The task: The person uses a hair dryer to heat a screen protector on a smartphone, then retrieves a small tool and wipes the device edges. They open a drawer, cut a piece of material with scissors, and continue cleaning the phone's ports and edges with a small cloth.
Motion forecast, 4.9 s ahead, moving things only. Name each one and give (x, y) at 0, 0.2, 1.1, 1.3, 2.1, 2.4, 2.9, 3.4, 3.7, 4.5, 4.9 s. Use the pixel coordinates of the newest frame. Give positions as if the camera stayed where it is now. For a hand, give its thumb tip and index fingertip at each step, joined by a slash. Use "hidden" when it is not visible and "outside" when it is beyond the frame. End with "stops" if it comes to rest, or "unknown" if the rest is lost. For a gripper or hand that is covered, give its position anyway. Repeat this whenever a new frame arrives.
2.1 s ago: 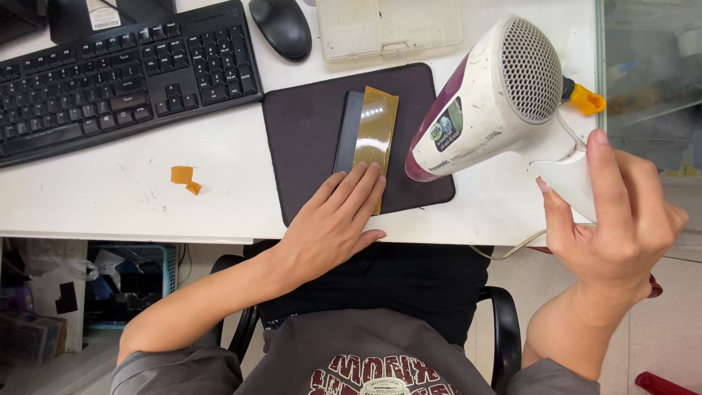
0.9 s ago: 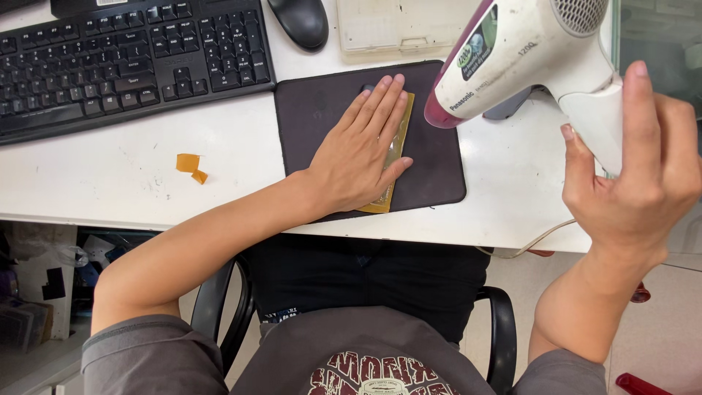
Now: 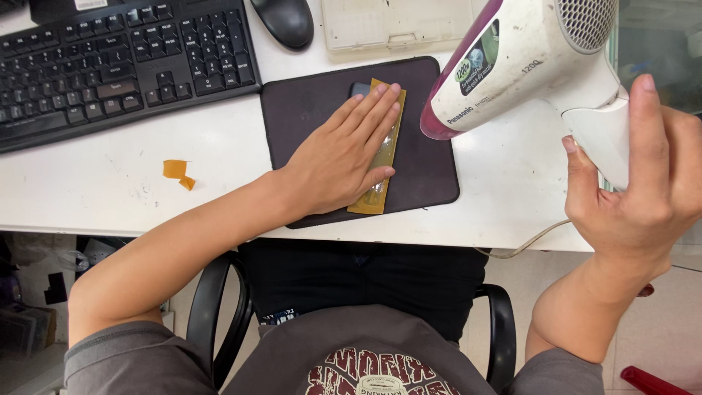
white and purple hair dryer: (526, 57) (528, 58) (505, 115) (525, 86) (520, 38) (504, 37) (509, 78) (505, 92) (519, 49) (521, 53) (486, 104)
left hand: (395, 171)/(397, 103) (392, 165)/(394, 99) (381, 231)/(378, 164) (394, 199)/(389, 129) (388, 174)/(383, 109) (385, 187)/(384, 120) (376, 183)/(379, 118) (390, 201)/(395, 138) (396, 160)/(393, 90) (384, 191)/(387, 125) (363, 205)/(356, 191)
right hand: (585, 136)/(633, 90) (583, 139)/(635, 96) (565, 186)/(608, 142) (575, 167)/(626, 130) (572, 128)/(632, 81) (555, 118)/(613, 68) (560, 161)/(613, 113) (559, 169)/(612, 125) (572, 137)/(631, 82) (566, 138)/(625, 84) (551, 171)/(598, 125)

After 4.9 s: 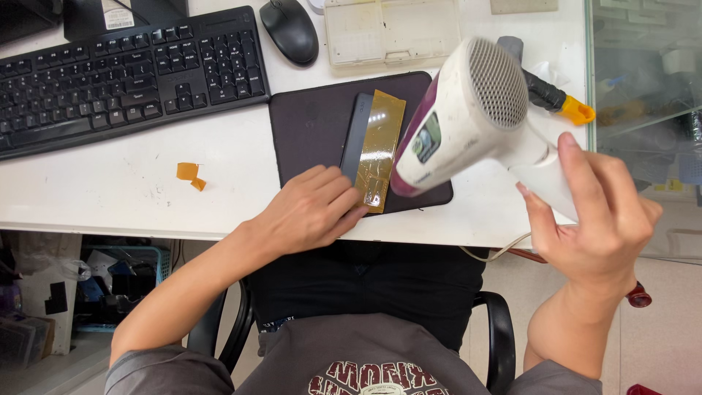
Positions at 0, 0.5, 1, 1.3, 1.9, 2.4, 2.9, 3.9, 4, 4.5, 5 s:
white and purple hair dryer: (466, 121) (478, 54) (476, 87) (483, 80) (475, 120) (480, 72) (486, 44) (471, 86) (470, 89) (458, 98) (504, 53)
left hand: (356, 216)/(350, 202) (388, 186)/(387, 118) (384, 226)/(384, 162) (381, 230)/(385, 165) (374, 232)/(368, 174) (388, 174)/(385, 115) (397, 169)/(397, 109) (381, 199)/(383, 140) (382, 199)/(383, 138) (371, 193)/(367, 125) (413, 167)/(405, 103)
right hand: (530, 182)/(564, 139) (539, 129)/(573, 80) (534, 158)/(567, 113) (538, 157)/(576, 108) (537, 185)/(568, 145) (541, 146)/(574, 102) (545, 116)/(586, 62) (537, 151)/(577, 107) (536, 153)/(574, 109) (524, 159)/(556, 118) (552, 129)/(606, 86)

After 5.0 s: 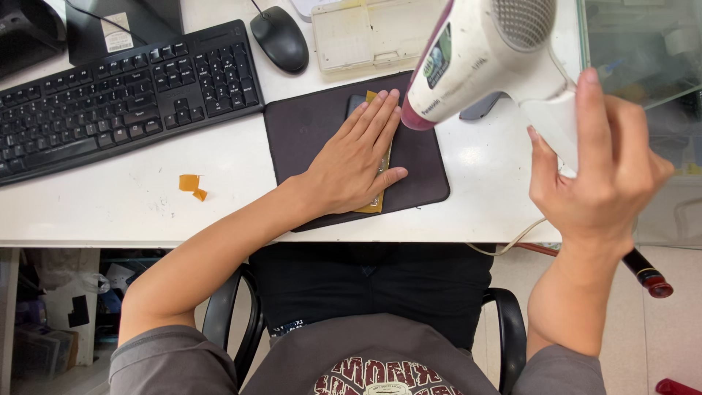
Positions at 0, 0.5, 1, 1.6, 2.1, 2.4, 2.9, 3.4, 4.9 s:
white and purple hair dryer: (483, 53) (478, 77) (458, 59) (481, 76) (434, 208) (365, 272) hidden hidden hidden
smartphone with yellow tape: (371, 154) (371, 154) (371, 154) (371, 154) (371, 154) (371, 154) (371, 154) (386, 110) (340, 153)
left hand: (405, 169)/(394, 106) (385, 199)/(381, 131) (395, 214)/(384, 152) (349, 207)/(345, 173) (303, 187)/(298, 176) (293, 165)/(290, 155) (316, 176)/(321, 148) (366, 172)/(381, 160) (330, 185)/(348, 122)
right hand: (539, 123)/(584, 80) (536, 153)/(571, 103) (519, 132)/(554, 85) (519, 156)/(563, 116) (483, 258)/(504, 207) (398, 285)/(404, 269) (343, 210)/(350, 195) (326, 217)/(327, 199) (614, 202)/(614, 196)

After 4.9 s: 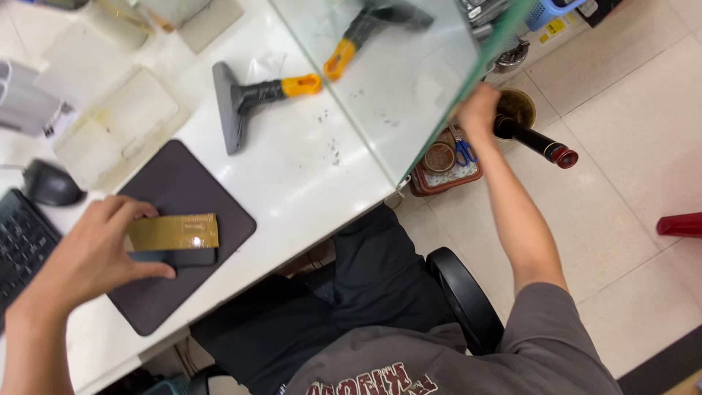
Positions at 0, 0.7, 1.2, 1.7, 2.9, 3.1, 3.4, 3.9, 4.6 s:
smartphone with yellow tape: (167, 239) (149, 229) (161, 225) (161, 225) (184, 209) (192, 210) (162, 217) stops
clear plastic tub of tools: hidden (435, 226) (288, 163) (256, 129) (280, 117) stops
small black pry tool with metal blade: hidden (472, 224) (322, 167) (319, 126) (171, 172) (162, 181) (138, 208) (118, 237) (121, 241)
left hand: (168, 274)/(148, 213) (162, 258)/(141, 202) (315, 189)/(284, 166) (320, 137)/(311, 127) (164, 250)/(111, 199) (169, 251)/(130, 200) (159, 251)/(118, 216) (163, 244)/(135, 223) (163, 246)/(133, 228)
right hand: (459, 98)/(456, 92) (495, 208)/(487, 186) (338, 157)/(342, 142) (322, 120)/(321, 107) (167, 171)/(158, 163) (164, 181)/(143, 173) (156, 198)/(115, 198) (132, 227)/(103, 226) (132, 228)/(110, 227)

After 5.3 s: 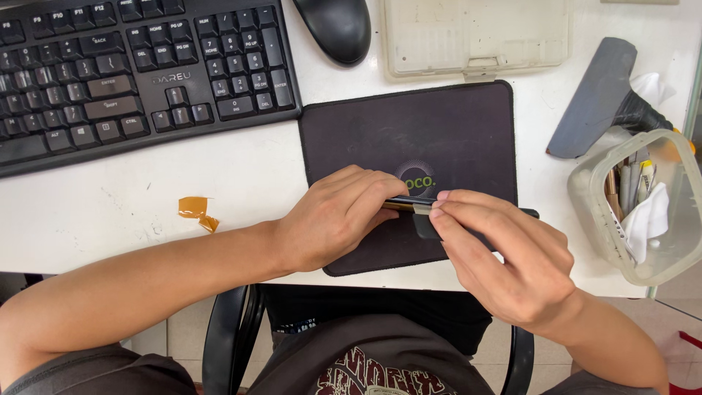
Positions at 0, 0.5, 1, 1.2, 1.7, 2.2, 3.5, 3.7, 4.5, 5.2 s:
small black pry tool with metal blade: (424, 223) (416, 231) (414, 229) (413, 229) (417, 222) (437, 230) (404, 234) (393, 229) (388, 232) (385, 233)
right hand: (443, 220)/(439, 208) (435, 219)/(431, 210) (434, 213)/(432, 213) (432, 212)/(431, 210) (435, 231)/(432, 216) (438, 225)/(447, 211) (418, 222)/(420, 223) (406, 214)/(409, 218) (402, 217)/(404, 218) (404, 221)/(396, 219)

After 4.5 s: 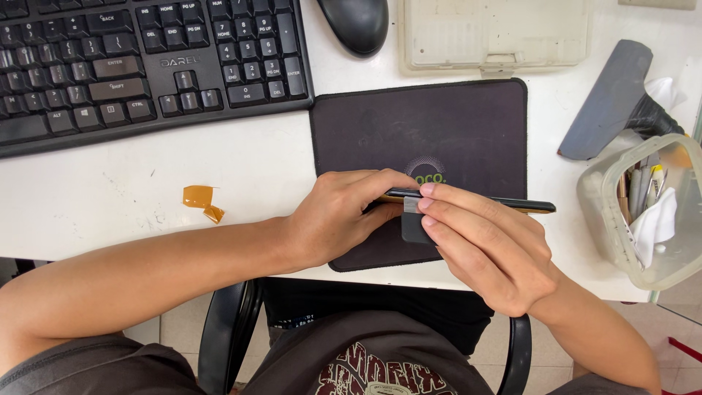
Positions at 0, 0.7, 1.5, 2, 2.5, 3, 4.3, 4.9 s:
smartphone with yellow tape: (455, 202) (454, 206) (458, 203) (458, 204) (452, 207) (454, 210) (440, 204) (443, 203)
small black pry tool with metal blade: (414, 224) (411, 225) (437, 230) (433, 230) (440, 224) (430, 235) (433, 209) (428, 215)
right hand: (427, 210)/(432, 210) (429, 214)/(426, 211) (445, 228)/(452, 224) (451, 224)/(446, 222) (462, 221)/(459, 211) (454, 225)/(445, 221) (444, 216)/(440, 200) (447, 215)/(441, 203)

